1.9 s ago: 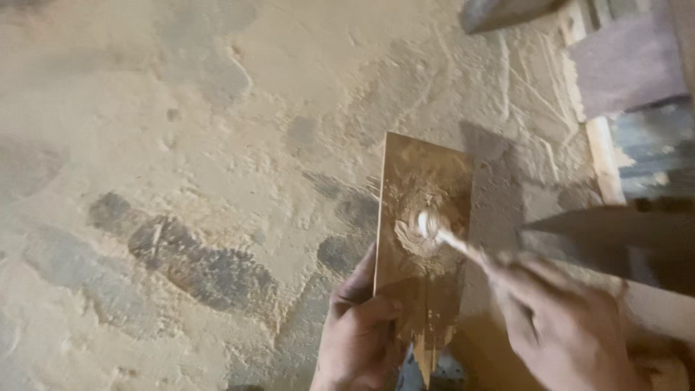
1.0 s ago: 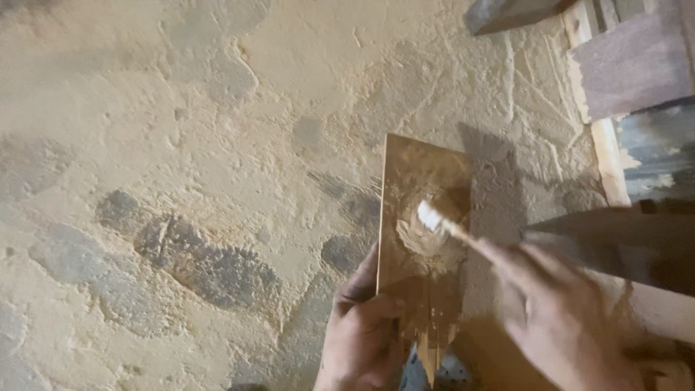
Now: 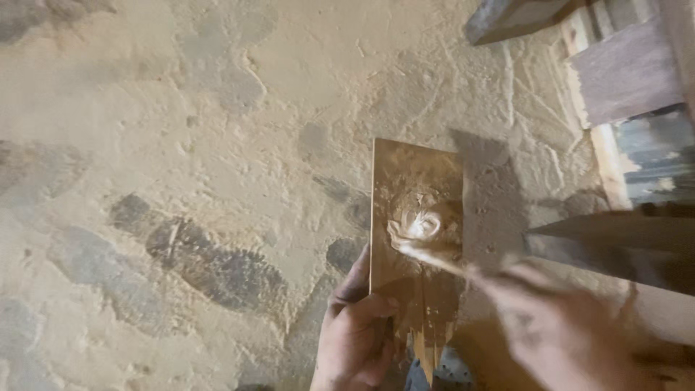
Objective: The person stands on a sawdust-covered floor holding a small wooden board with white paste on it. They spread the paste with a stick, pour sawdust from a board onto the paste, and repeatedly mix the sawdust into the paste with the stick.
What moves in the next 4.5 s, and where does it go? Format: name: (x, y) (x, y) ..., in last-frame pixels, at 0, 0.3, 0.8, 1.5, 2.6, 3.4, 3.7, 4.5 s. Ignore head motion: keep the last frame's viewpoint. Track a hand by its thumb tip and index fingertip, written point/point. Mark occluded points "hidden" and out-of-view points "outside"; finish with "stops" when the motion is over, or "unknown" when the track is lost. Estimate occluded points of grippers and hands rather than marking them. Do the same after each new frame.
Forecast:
thin wooden mixing stick: (447, 266) (449, 248) (456, 253) (466, 263) (493, 243) (489, 243) (510, 241) (501, 225)
left hand: (392, 311)/(389, 237) (396, 315)/(386, 240) (394, 306)/(387, 230) (399, 313)/(392, 236) (388, 318)/(385, 255) (382, 316)/(373, 252) (373, 310)/(369, 251) (387, 326)/(382, 260)
right hand: (502, 305)/(475, 266) (510, 291)/(481, 249) (517, 297)/(490, 261) (521, 308)/(495, 269) (530, 283)/(517, 257) (511, 265)/(503, 251) (533, 260)/(537, 244) (519, 248)/(518, 238)

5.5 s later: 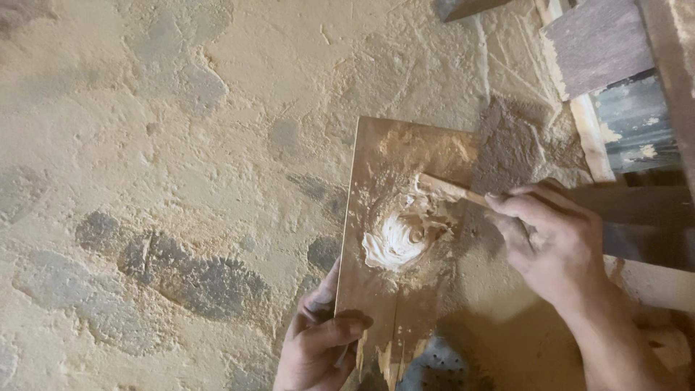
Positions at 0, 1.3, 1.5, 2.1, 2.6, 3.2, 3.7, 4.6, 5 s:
small wooden board with white paste: (402, 243) (368, 238) (337, 235) (307, 232) (290, 222) stops
thin wooden mixing stick: (478, 200) (479, 186) (477, 212) (446, 256) (429, 254) (387, 260) (398, 279) (372, 270) (386, 251)
left hand: (353, 333)/(352, 260) (339, 294)/(334, 231) (321, 289)/(310, 250) (276, 285)/(272, 258) (338, 271)/(347, 270) (378, 273)/(387, 279) (373, 280)/(380, 287) (354, 260)/(358, 269) (369, 250)/(370, 252)
right hand: (494, 214)/(496, 210) (486, 219)/(486, 198) (492, 228)/(473, 205) (452, 264)/(443, 266) (435, 268)/(428, 271) (420, 294)/(417, 285) (406, 281)/(405, 270) (392, 257)/(389, 265) (401, 228)/(389, 230)

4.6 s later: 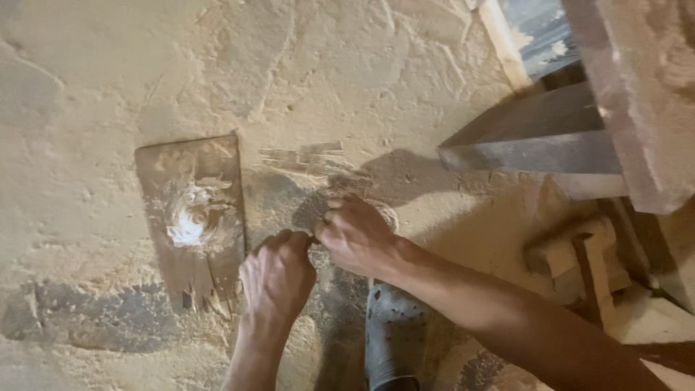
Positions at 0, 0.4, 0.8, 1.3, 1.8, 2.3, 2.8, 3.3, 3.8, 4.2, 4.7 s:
thin wooden mixing stick: (314, 240) (321, 217) (330, 205) (319, 247) (330, 273) (317, 297) (332, 279) (350, 257) (290, 233) (315, 241) (318, 241)
left hand: (292, 237)/(300, 244) (304, 221)/(307, 223) (308, 217)/(310, 221) (293, 243)/(305, 260) (298, 269)/(317, 288) (322, 290)/(328, 304) (312, 221)/(311, 222) (327, 260)/(337, 279) (280, 239)/(288, 235) (304, 244)/(313, 242) (315, 242)/(319, 237)
right hand: (331, 221)/(331, 230) (329, 190)/(319, 194) (367, 200)/(346, 201) (337, 250)/(334, 252) (352, 284)/(350, 282) (338, 298)/(338, 303) (344, 224)/(348, 228) (367, 356)/(365, 357) (428, 206)/(418, 184) (427, 203)/(426, 200) (552, 199)/(501, 177)

